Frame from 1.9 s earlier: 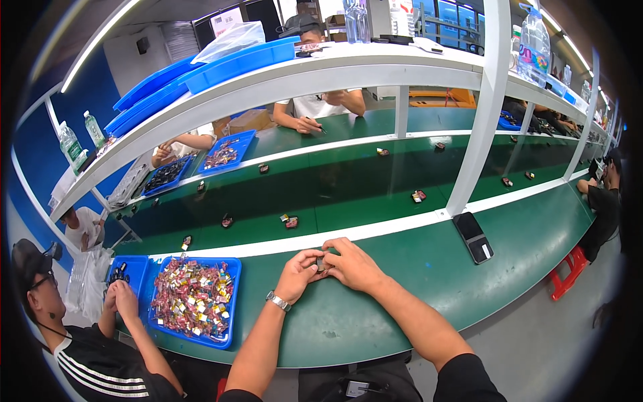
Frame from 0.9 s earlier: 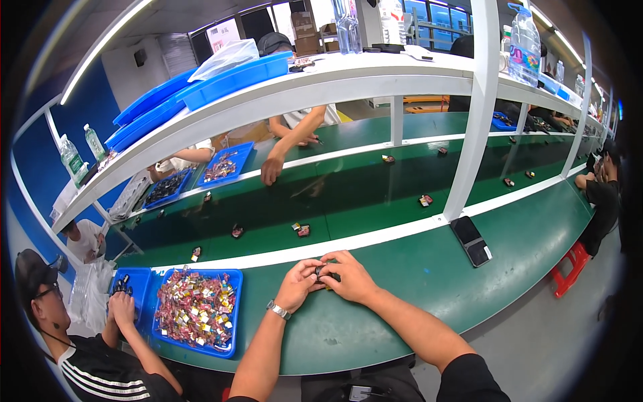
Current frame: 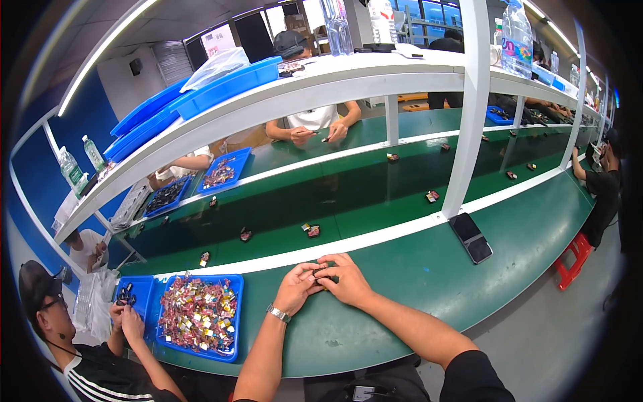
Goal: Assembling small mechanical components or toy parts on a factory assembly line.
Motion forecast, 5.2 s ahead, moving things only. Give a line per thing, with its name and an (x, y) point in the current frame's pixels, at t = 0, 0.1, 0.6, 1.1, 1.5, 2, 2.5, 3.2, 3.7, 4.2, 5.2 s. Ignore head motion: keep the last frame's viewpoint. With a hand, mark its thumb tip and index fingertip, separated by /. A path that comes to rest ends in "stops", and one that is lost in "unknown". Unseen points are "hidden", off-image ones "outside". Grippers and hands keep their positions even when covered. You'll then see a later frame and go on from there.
small black wired component: (318, 274) (319, 274) (326, 270) (337, 266) (338, 277) (323, 271) (312, 277) (327, 263) (423, 209) stops
small black wired component: (312, 230) (312, 230) (312, 230) (312, 230) (312, 230) (312, 230) (312, 230) (312, 230) (354, 222) (321, 278) (319, 279)
left hand: (314, 276)/(317, 266) (313, 275)/(316, 266) (313, 274)/(316, 265) (303, 271)/(303, 260) (303, 268)/(305, 259) (315, 270)/(317, 261) (315, 271)/(317, 262) (309, 268)/(308, 257) (315, 270)/(317, 264) (302, 260)/(317, 261) (322, 278)/(325, 263)
right hand: (322, 281)/(317, 275) (322, 281)/(317, 275) (323, 279)/(317, 272) (315, 275)/(313, 274) (315, 276)/(316, 272) (325, 276)/(323, 271) (323, 275)/(321, 270) (332, 258)/(331, 244) (359, 223)/(374, 205) (335, 273)/(330, 247) (331, 279)/(329, 275)

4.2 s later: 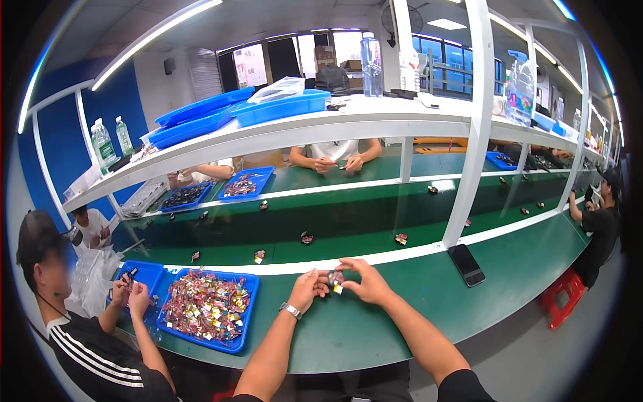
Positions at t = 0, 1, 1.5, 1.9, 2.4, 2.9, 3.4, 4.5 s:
left hand: (315, 269)/(328, 273) (331, 288)/(335, 275) (330, 289)/(335, 278) (329, 284)/(332, 276) stops
right hand: (344, 284)/(342, 260) (340, 289)/(338, 285) (339, 293)/(337, 290) (337, 290)/(335, 285) (336, 289)/(333, 283) (335, 289)/(331, 283) (332, 288)/(329, 281) (337, 284)/(337, 279)

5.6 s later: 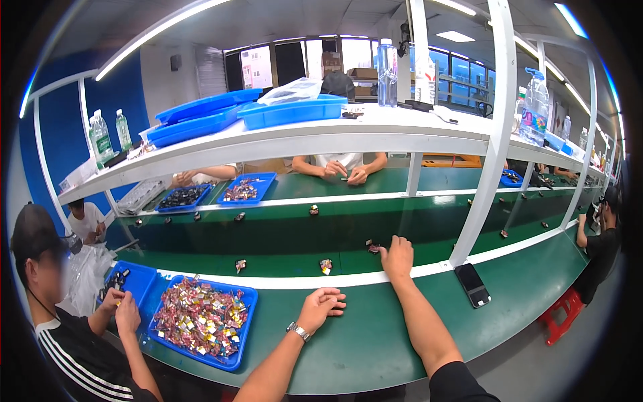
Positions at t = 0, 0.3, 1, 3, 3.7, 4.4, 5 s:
small black wired component: (447, 257) (471, 243) stops
small black wired component: (373, 247) (380, 243) (345, 309) (352, 300) (358, 295) (374, 296) (372, 296)
right hand: (382, 249)/(394, 237) (380, 246)/(392, 243) (349, 311)/(342, 291) (341, 306)/(338, 302) (340, 306)/(338, 300) stops

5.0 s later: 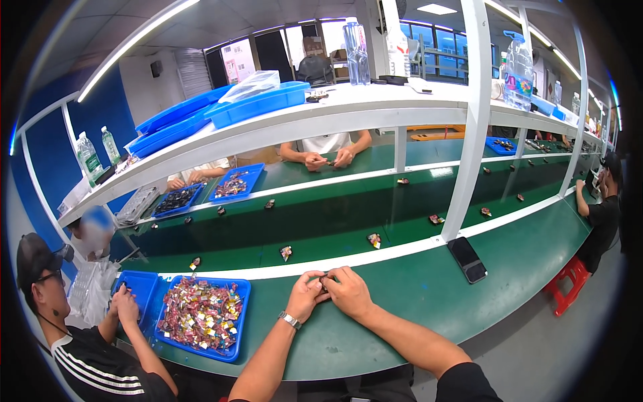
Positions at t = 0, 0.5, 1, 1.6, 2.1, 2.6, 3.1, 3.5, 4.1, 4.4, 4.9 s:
small black wired component: (323, 283) (323, 245) (336, 248) stops
small black wired component: (375, 240) (375, 240) (385, 236) (326, 293) (323, 287) (323, 286) (323, 287) (326, 285) stops
right hand: (329, 288)/(326, 281) (331, 251)/(333, 237) (380, 241)/(396, 231) (338, 296)/(330, 277) (336, 290)/(331, 284) (333, 294)/(332, 284) (335, 288)/(331, 286) (334, 291)/(333, 287) stops

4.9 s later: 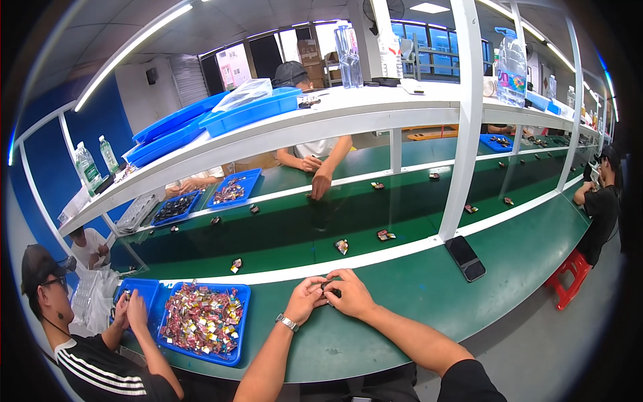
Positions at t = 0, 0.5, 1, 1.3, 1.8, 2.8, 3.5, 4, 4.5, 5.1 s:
small black wired component: (328, 288) (325, 282) (323, 288) (323, 288) (326, 284) (318, 285) (317, 288) (334, 252) (344, 248) (344, 248)
small black wired component: (342, 246) (342, 246) (342, 246) (342, 246) (342, 246) (342, 246) (342, 246) (342, 246) (386, 235) (314, 295)
left hand: (321, 289)/(325, 280) (320, 289)/(322, 280) (321, 288)/(322, 280) (321, 288)/(323, 280) (321, 289)/(323, 280) (319, 287)/(322, 278) (319, 286)/(320, 278) (317, 282)/(315, 269) (319, 282)/(322, 275) (321, 286)/(327, 278)
right hand: (329, 293)/(328, 290) (325, 293)/(323, 288) (328, 292)/(326, 288) (329, 292)/(325, 288) (328, 293)/(324, 288) (328, 287)/(327, 283) (328, 291)/(324, 285) (336, 253)/(337, 243) (382, 239)/(396, 225) (333, 296)/(330, 281)

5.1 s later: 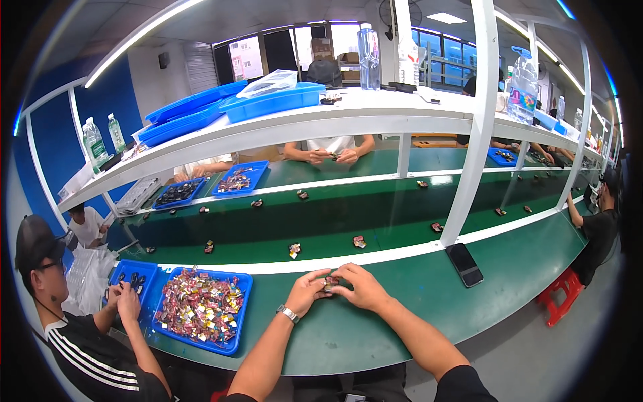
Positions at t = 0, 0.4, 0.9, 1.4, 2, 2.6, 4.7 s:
small black wired component: (330, 283) (334, 280) (332, 278) (337, 275) (349, 275) stops

